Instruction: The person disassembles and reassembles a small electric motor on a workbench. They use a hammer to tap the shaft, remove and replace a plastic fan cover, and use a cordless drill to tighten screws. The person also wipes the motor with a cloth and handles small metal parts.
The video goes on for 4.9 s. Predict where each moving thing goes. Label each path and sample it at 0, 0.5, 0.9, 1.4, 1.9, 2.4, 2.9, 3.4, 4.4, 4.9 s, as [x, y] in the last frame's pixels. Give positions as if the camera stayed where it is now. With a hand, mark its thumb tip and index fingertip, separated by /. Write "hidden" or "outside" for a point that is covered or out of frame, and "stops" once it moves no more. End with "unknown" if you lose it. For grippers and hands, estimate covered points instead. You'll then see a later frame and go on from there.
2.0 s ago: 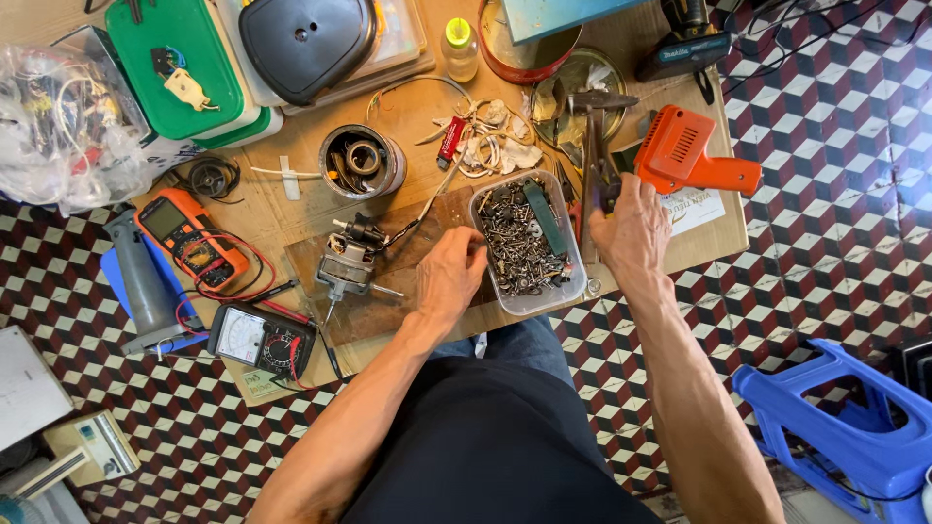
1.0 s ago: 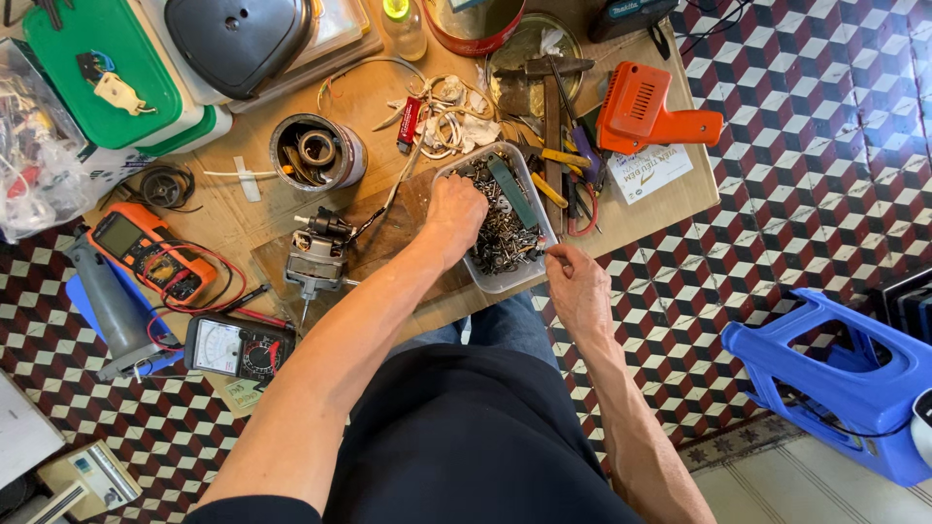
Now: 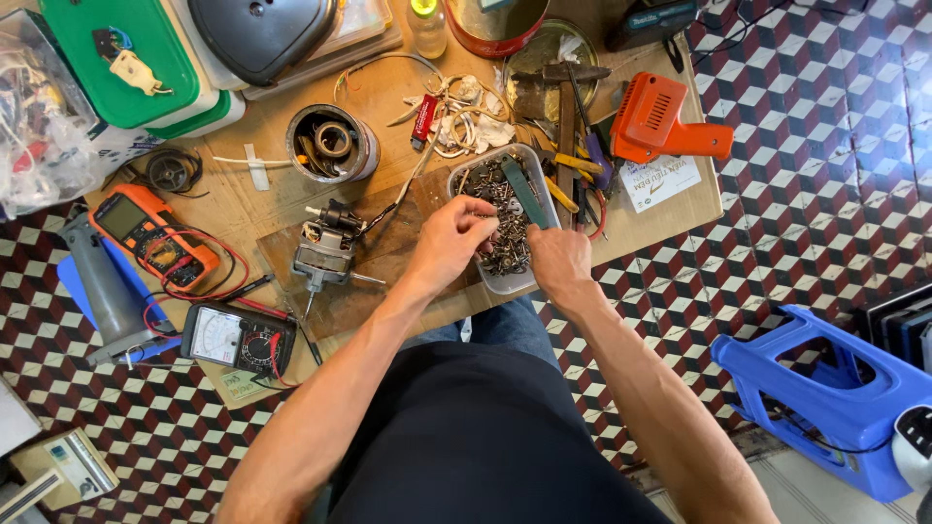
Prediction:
small electric motor with cord: [326, 247] [326, 247] [326, 247] [326, 247] [326, 247] [326, 247] [321, 222] [329, 225] [343, 266] [347, 263]
long thin metal bolt: hidden hidden [503, 262] [499, 254] [498, 252] [432, 266] [429, 276] [427, 273] [350, 247] [346, 247]
left hand: [494, 223]/[491, 211] [449, 231]/[462, 228] [452, 231]/[462, 234] [467, 245]/[478, 226] [463, 248]/[475, 226] [416, 265]/[423, 261] [350, 251]/[286, 214] [349, 248]/[299, 209] [363, 278]/[304, 258] [363, 279]/[311, 255]
right hand: [541, 248]/[540, 243] [540, 249]/[542, 245] [511, 255]/[511, 256] [523, 252]/[509, 239] [524, 248]/[507, 240] [441, 271]/[438, 269] [440, 278]/[439, 282] [435, 278]/[435, 273] [358, 247]/[354, 240] [354, 244]/[352, 237]

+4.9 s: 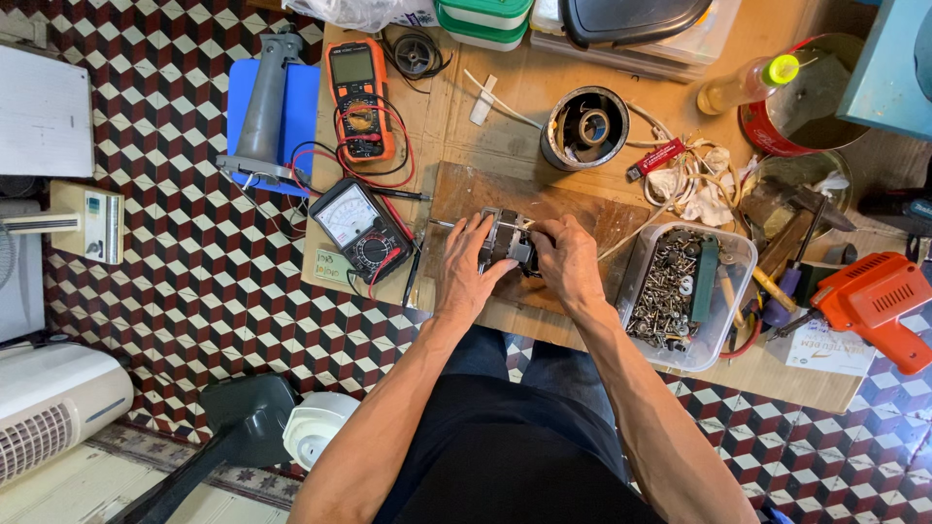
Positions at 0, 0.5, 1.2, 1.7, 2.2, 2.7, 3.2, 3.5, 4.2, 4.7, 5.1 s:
small electric motor with cord: [508, 243] [504, 238] [508, 240] [512, 239] [509, 239] [535, 254] [537, 255] [538, 255] [507, 235] [522, 238] [521, 238]
long thin metal bolt: [524, 231] [513, 218] hidden hidden hidden [598, 281] [615, 288] [563, 253] [518, 246] [526, 221] [524, 218]
left hand: [511, 266]/[486, 218] [513, 263]/[487, 214] [513, 263]/[488, 213] [511, 262]/[488, 212] [509, 263]/[487, 211] [544, 243]/[538, 232] [540, 240]/[540, 231] [527, 246]/[534, 221] [509, 246]/[511, 244] [498, 225]/[497, 207] [499, 225]/[498, 206]
right hand: [534, 235]/[534, 226] [523, 222]/[524, 217] [534, 225]/[534, 218] [540, 232]/[544, 231] [545, 225]/[539, 214] [644, 265]/[610, 253] [644, 286]/[629, 261] [587, 261]/[579, 250] [532, 249]/[526, 244] [542, 219]/[543, 215] [539, 222]/[539, 215]

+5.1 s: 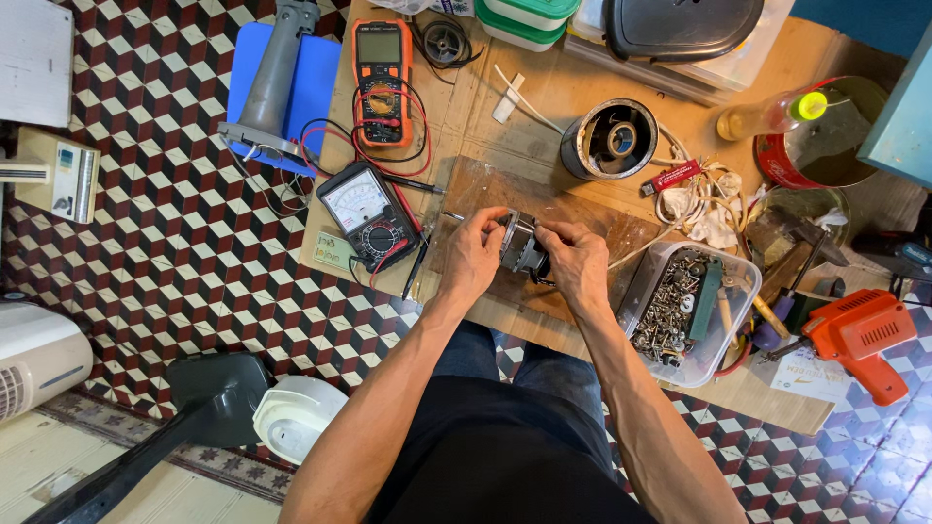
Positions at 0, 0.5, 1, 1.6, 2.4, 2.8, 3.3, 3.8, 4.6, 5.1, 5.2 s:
long thin metal bolt: [527, 226] [525, 228] [528, 285] [525, 280] [521, 282] [524, 282] [524, 282] hidden hidden [570, 288] [578, 288]
left hand: [501, 230]/[501, 210] [501, 231]/[502, 210] [487, 281]/[481, 268] [498, 287]/[487, 267] [503, 297]/[488, 269] [504, 303]/[491, 269] [503, 300]/[498, 270] [530, 298]/[529, 298] [552, 291]/[546, 285] [564, 288]/[555, 279] [558, 286]/[561, 278]
right hand: [543, 232]/[542, 224] [538, 234]/[538, 224] [544, 292]/[542, 286] [535, 288]/[536, 283] [537, 300]/[543, 283] [522, 318]/[542, 284] [537, 317]/[549, 294] [537, 337]/[532, 320] [526, 327]/[518, 316] [575, 307]/[572, 293] [571, 295]/[569, 283]

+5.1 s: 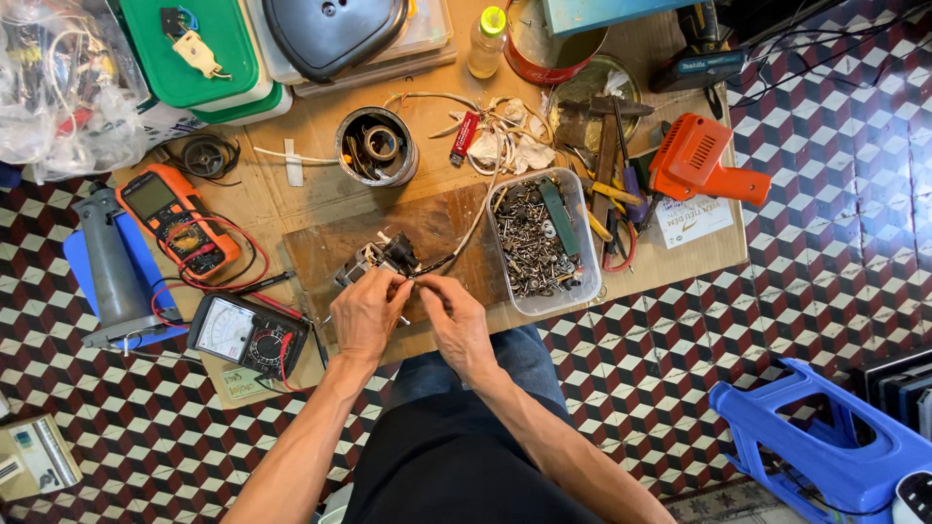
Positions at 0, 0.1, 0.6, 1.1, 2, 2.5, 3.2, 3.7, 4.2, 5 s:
long thin metal bolt: [412, 282] [416, 279] [435, 257] [436, 260] [441, 256] [474, 204] [506, 95] [510, 82] [509, 93] [454, 243]
left hand: [409, 285]/[397, 283] [405, 287]/[401, 279] [431, 265]/[425, 256] [433, 264]/[427, 258] [440, 260]/[432, 256] [470, 210]/[464, 203] [501, 112]/[497, 103] [504, 99]/[502, 89] [506, 104]/[500, 95] [395, 251]/[315, 296]
right hand: [426, 295]/[420, 284] [414, 289]/[411, 278] [442, 265]/[442, 251] [443, 267]/[443, 254] [447, 264]/[447, 252] [480, 215]/[480, 202] [514, 109]/[513, 102] [520, 98]/[516, 92] [520, 102]/[515, 96] [467, 234]/[466, 233]

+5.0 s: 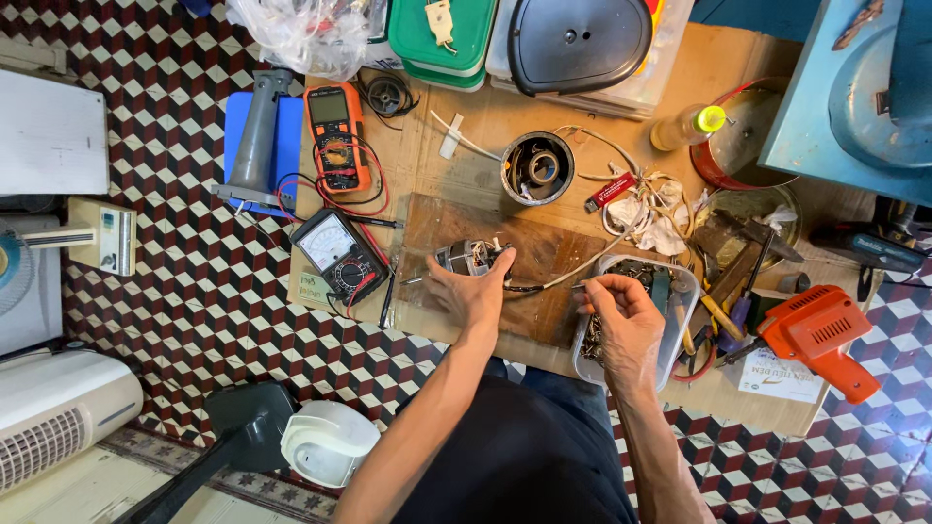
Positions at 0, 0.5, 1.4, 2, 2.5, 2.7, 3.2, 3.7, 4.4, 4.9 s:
small electric motor with cord: [472, 262] [468, 256] [505, 324] [487, 332] [488, 338] [459, 316] [393, 278] [443, 285] [445, 277] [447, 274]
flat dark green strip: [660, 291] [660, 291] [660, 291] [660, 291] [660, 291] [660, 291] [675, 278] [620, 304] [582, 270] [582, 270]
long thin metal bolt: [578, 287] [568, 290] [548, 296] [521, 319] hidden hidden hidden hidden hidden hidden
left hand: [513, 256]/[426, 257] [510, 260]/[434, 232] [496, 347]/[500, 255] [489, 362]/[474, 269] [478, 342]/[477, 273] [424, 295]/[454, 268] [317, 286]/[372, 218] [386, 274]/[424, 239] [396, 260]/[432, 240] [402, 258]/[435, 242]
right hand: [593, 284]/[591, 281] [582, 294]/[580, 287] [563, 314]/[565, 299] [526, 327]/[530, 323] [515, 302]/[517, 289] [496, 309]/[533, 265] [658, 309]/[678, 313] [606, 329]/[611, 336] [642, 306]/[659, 292] [635, 322]/[647, 324]

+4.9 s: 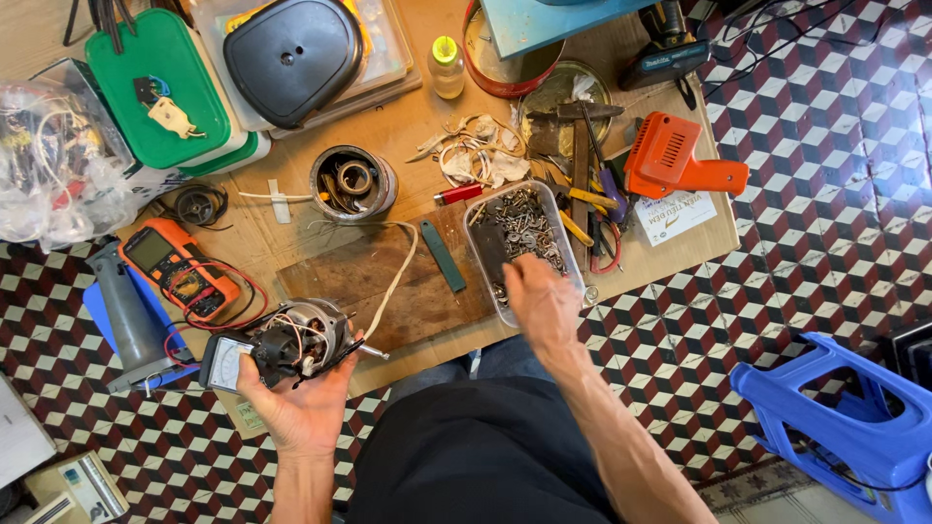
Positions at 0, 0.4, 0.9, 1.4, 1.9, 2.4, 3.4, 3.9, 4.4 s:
small electric motor with cord: [300, 342] [313, 336] [312, 338] [311, 339] [301, 350] [311, 340] [310, 333] [310, 325] [302, 322]
left hand: [242, 357]/[286, 319] [257, 348]/[297, 317] [257, 347]/[298, 315] [253, 353]/[295, 318] [238, 370]/[286, 331] [249, 357]/[303, 320] [247, 347]/[293, 312] [242, 344]/[299, 303] [229, 342]/[297, 290]
right hand: [505, 270]/[516, 265] [485, 279]/[488, 246] [536, 259]/[549, 234] [538, 250]/[541, 248] [532, 238]/[533, 227] [544, 252]/[549, 233] [532, 246]/[535, 230] [532, 256]/[533, 240] [548, 261]/[543, 243]

